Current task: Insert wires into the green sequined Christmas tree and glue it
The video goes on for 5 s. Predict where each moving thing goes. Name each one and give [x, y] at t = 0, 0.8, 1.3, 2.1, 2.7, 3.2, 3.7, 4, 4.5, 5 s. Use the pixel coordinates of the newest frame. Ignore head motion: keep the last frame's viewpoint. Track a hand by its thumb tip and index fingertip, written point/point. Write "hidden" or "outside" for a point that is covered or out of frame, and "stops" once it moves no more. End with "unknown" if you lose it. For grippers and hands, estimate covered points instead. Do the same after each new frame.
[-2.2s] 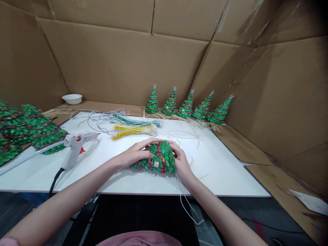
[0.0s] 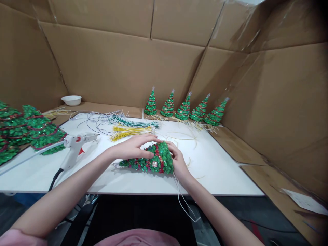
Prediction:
left hand: [154, 155]/[163, 143] [157, 154]/[172, 148] [158, 153]/[171, 147] [162, 156]/[174, 148] [163, 155]/[175, 150] [162, 156]/[175, 149] [157, 154]/[175, 150] [162, 155]/[174, 150] [159, 154]/[175, 150] [158, 147]/[169, 146]
right hand: [161, 152]/[159, 151] [162, 151]/[158, 146] [161, 151]/[158, 146] [164, 149]/[159, 147] [164, 149]/[160, 145] [162, 150]/[159, 146] [163, 149]/[160, 145] [163, 149]/[159, 145] [163, 151]/[160, 145] [163, 153]/[164, 156]

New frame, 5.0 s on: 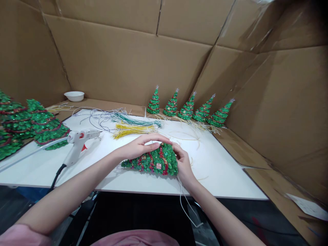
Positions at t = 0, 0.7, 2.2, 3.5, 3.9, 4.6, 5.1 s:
left hand: [163, 147]/[174, 146] [165, 156]/[176, 148] stops
right hand: [166, 152]/[167, 155] [165, 152]/[164, 151] stops

